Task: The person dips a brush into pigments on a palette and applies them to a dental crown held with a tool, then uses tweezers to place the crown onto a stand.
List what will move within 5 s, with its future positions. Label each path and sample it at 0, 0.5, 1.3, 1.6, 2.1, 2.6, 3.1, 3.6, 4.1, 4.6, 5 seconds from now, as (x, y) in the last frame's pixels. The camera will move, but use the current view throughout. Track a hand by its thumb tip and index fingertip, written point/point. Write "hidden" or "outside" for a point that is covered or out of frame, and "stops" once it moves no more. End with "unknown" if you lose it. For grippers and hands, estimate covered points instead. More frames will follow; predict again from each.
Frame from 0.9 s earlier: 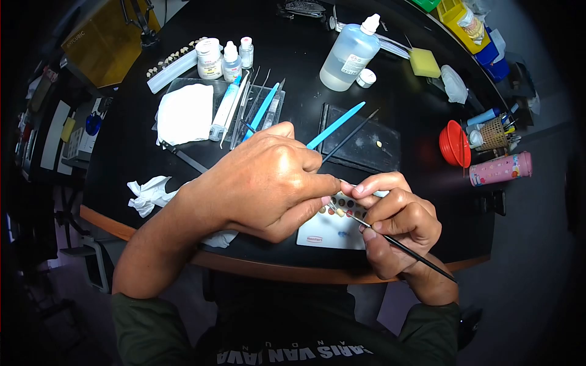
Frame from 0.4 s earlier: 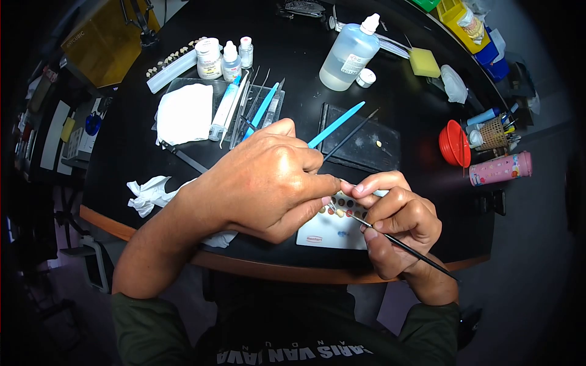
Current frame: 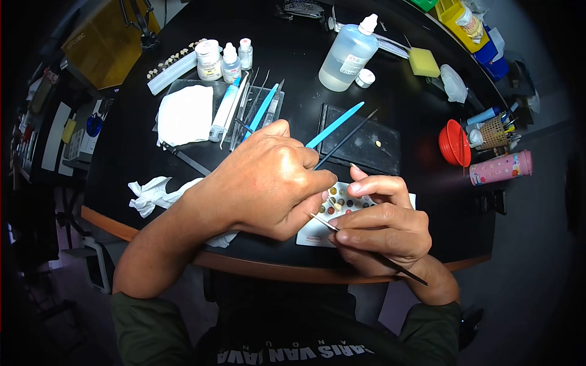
fine black-handled paintbrush: (371, 253) (400, 236) (403, 245) (402, 246) (403, 246) (402, 245) (406, 251) stops
right hand: (333, 240)/(334, 238) (363, 216)/(378, 220) (367, 225)/(382, 228) (363, 226)/(378, 229) (366, 228)/(378, 231) (366, 228)/(378, 228) (364, 224)/(381, 231) (364, 226)/(380, 234) stops

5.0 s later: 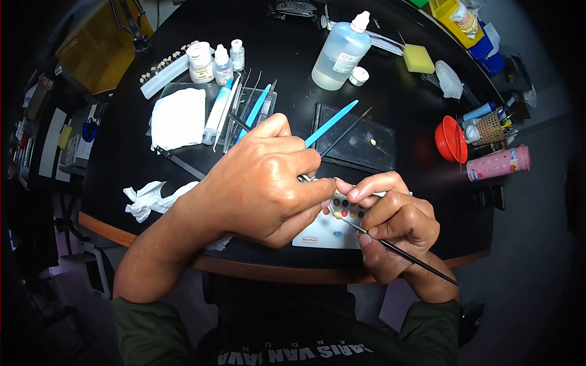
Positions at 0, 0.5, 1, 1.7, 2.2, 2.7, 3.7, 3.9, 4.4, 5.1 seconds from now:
fine black-handled paintbrush: (399, 252) (403, 242) (403, 243) (402, 243) (403, 244) (423, 255) (422, 259) (423, 266) (413, 248) (406, 258)
metal locking tweezers: (304, 178) (305, 187) (306, 187) (306, 188) (306, 189) (310, 187) (319, 188) (323, 191) (313, 180) (313, 183)
small ivory dental crown: (338, 215) (337, 216) (336, 215) (336, 214) (336, 213) (333, 201) (337, 204) (339, 206) (345, 216) (345, 216)
left hand: (307, 204)/(326, 190) (302, 209)/(320, 193) (305, 209)/(326, 192) (308, 206)/(327, 191) (305, 206)/(322, 191) (300, 192)/(298, 183) (306, 193)/(320, 185) (309, 196)/(334, 185) (310, 202)/(349, 190) (310, 202)/(343, 189)
right hand: (361, 230)/(377, 237) (365, 226)/(380, 230) (362, 229)/(375, 230) (361, 227)/(374, 229) (361, 225)/(376, 229) (395, 242)/(407, 246) (399, 244)/(407, 248) (396, 246)/(406, 249) (381, 233)/(394, 237) (373, 232)/(385, 239)

